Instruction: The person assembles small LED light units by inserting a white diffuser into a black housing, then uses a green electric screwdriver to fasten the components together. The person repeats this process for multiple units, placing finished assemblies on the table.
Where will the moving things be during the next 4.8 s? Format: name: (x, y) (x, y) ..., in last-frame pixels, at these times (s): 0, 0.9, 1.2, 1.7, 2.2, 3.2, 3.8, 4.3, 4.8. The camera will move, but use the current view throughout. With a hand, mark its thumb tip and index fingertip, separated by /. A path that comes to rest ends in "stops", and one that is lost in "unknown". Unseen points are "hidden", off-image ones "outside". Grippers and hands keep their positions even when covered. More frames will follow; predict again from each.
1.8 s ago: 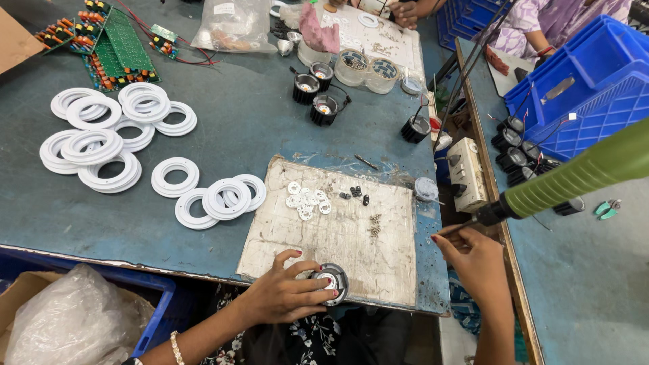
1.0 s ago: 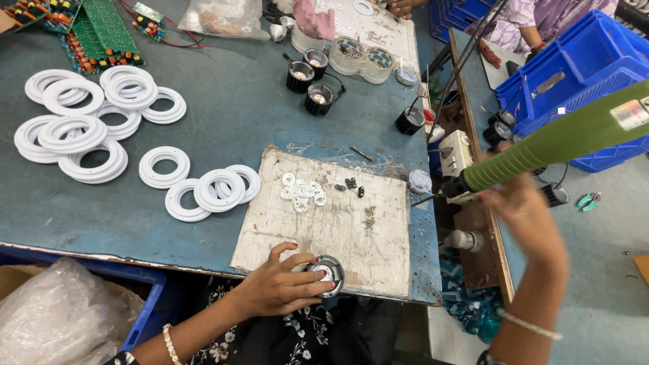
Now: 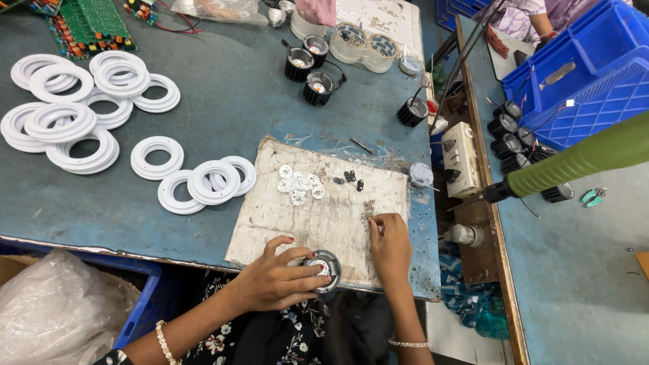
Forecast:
green electric screwdriver: (578, 160) (578, 160) (578, 160) (588, 157) (581, 182) (558, 163) (545, 178) (526, 184) (457, 201)
right hand: (371, 222)/(374, 220) (377, 228)/(381, 227) (415, 212)/(412, 206) (441, 215)/(437, 212) (444, 230)/(442, 229) (422, 212)/(431, 210) (553, 185)/(540, 153) (610, 172)/(555, 139) (495, 223)/(468, 184)

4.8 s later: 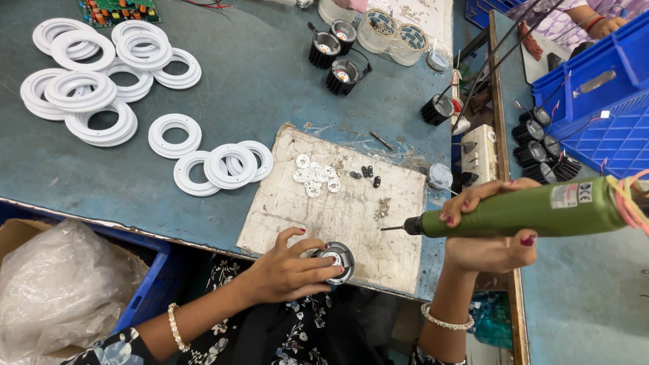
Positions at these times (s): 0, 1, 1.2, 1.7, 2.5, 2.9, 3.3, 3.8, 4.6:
black LED light housing with wire: (335, 263) (338, 243) (338, 244) (336, 239) (336, 239) (336, 239) (335, 243) (337, 248) (340, 250)
green electric screwdriver: (522, 212) (539, 221) (539, 235) (541, 270) (539, 273) (536, 272) (536, 264) (528, 257) (502, 247)
left hand: (326, 293)/(339, 270) (340, 275)/(340, 239) (342, 285)/(337, 239) (367, 293)/(366, 280) (370, 297)/(371, 286) (369, 297)/(376, 281) (341, 283)/(338, 238) (334, 279)/(335, 246) (334, 279)/(335, 253)
right hand: (537, 234)/(507, 190) (585, 247)/(527, 204) (607, 270)/(537, 219) outside/(582, 249) outside/(584, 254) outside/(589, 253) outside/(584, 246) (648, 285)/(570, 238) (598, 296)/(510, 224)

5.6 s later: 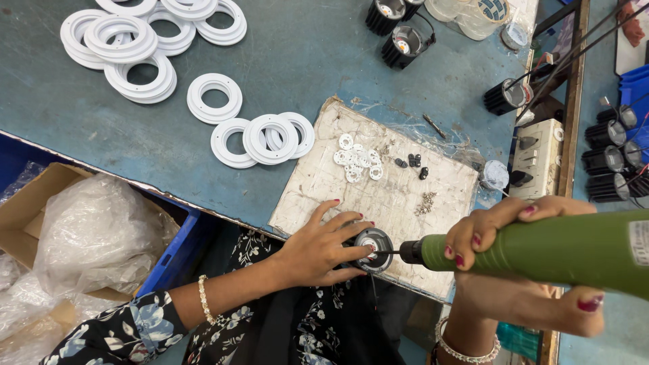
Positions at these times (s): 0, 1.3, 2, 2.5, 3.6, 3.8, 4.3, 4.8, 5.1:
black LED light housing with wire: (372, 250) (371, 249) (362, 239) (361, 243) (376, 263) stops
green electric screwdriver: (537, 250) (590, 293) (619, 347) (618, 339) (603, 334) (599, 330) (600, 333) (593, 329) (584, 326)
left hand: (360, 277)/(367, 252) (358, 280)/(379, 222) (389, 270)/(361, 208) (384, 259)/(353, 219) (366, 289)/(378, 266) (356, 277)/(374, 263) (362, 284)/(375, 260) (361, 284)/(378, 266) (357, 279)/(373, 264)
right hand: (631, 313)/(526, 222) outside/(633, 286) outside/(606, 318) outside/(579, 312) outside/(574, 307) outside/(569, 304) outside/(566, 307) outside/(559, 303) outside/(555, 299)

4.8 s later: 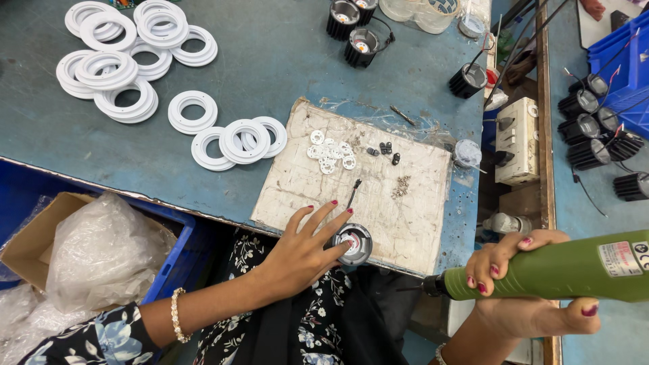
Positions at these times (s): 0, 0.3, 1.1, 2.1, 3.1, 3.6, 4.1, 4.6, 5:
black LED light housing with wire: (352, 244) (351, 246) (351, 233) (350, 226) stops
green electric screwdriver: (548, 272) (539, 270) (543, 274) (554, 277) (561, 294) (539, 292) (512, 287) (514, 288) (518, 286)
left hand: (335, 265)/(348, 245) (330, 261)/(344, 244) (343, 258)/(346, 233) (387, 193)/(387, 190) (367, 226)/(371, 223) (343, 277)/(347, 261) (346, 287)/(352, 259) stops
right hand: (599, 305)/(521, 255) (592, 300)/(516, 251) (598, 310)/(518, 257) (587, 314)/(513, 258) (584, 337)/(513, 271) outside/(551, 277) (635, 352)/(529, 265) (631, 354)/(519, 271) (633, 337)/(520, 267)

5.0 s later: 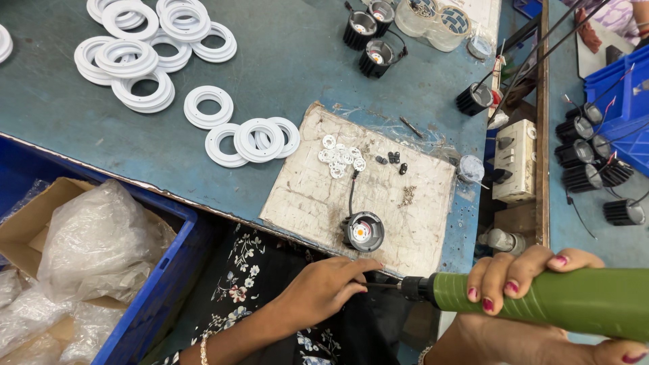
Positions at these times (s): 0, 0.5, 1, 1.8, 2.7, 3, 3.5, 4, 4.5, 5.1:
green electric screwdriver: (542, 297) (544, 293) (558, 289) (527, 242) (504, 232) (506, 232) (519, 230) (519, 218) stops
left hand: (363, 292)/(376, 264) (372, 297)/(377, 260) (350, 259)/(361, 234) (353, 260)/(361, 236) (354, 256)/(359, 234) (354, 255)/(361, 233) (354, 256)/(362, 233) (354, 255)/(363, 230) (353, 256)/(362, 231) (355, 251)/(360, 232)
right hand: outside/(547, 278) (648, 345)/(546, 276) outside/(574, 264) (600, 301)/(534, 214) (530, 275)/(469, 210) (530, 266)/(492, 206) (474, 216)/(504, 198) (471, 201)/(489, 191) (473, 202)/(490, 190) (458, 202)/(480, 192)

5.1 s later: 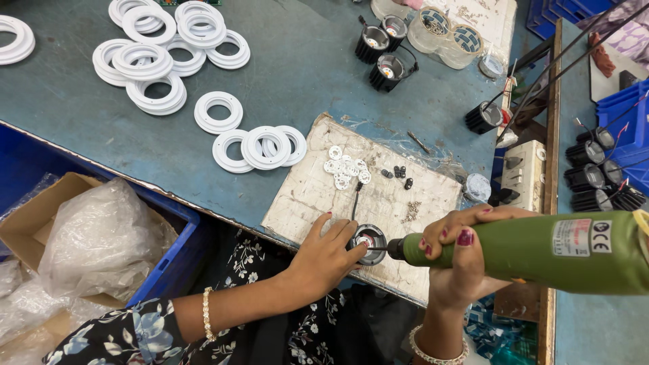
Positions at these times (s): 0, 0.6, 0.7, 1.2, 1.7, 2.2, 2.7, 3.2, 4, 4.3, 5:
black LED light housing with wire: (368, 244) (366, 245) (365, 244) (366, 246) (365, 249) (365, 247) (365, 247) (366, 245) (388, 284) (381, 272) (367, 261)
green electric screwdriver: (527, 250) (522, 235) (521, 232) (547, 250) (555, 268) (509, 222) (491, 205) (604, 267) hidden hidden hidden
left hand: (357, 266)/(362, 248) (359, 272)/(363, 248) (361, 271)/(362, 248) (361, 272)/(363, 247) (365, 276)/(363, 224) (364, 273)/(360, 221) (364, 270)/(361, 223) (367, 270)/(356, 221) (394, 319)/(384, 253) (370, 291)/(381, 245) (363, 290)/(380, 227)
right hand: (464, 227)/(487, 219) (474, 220)/(493, 209) (476, 220)/(495, 209) (477, 217)/(492, 209) (486, 220)/(499, 209) (481, 216)/(493, 201) (460, 205)/(476, 201) (503, 197)/(509, 189) (423, 281)/(393, 261) (368, 263)/(400, 258) (385, 257)/(386, 245)

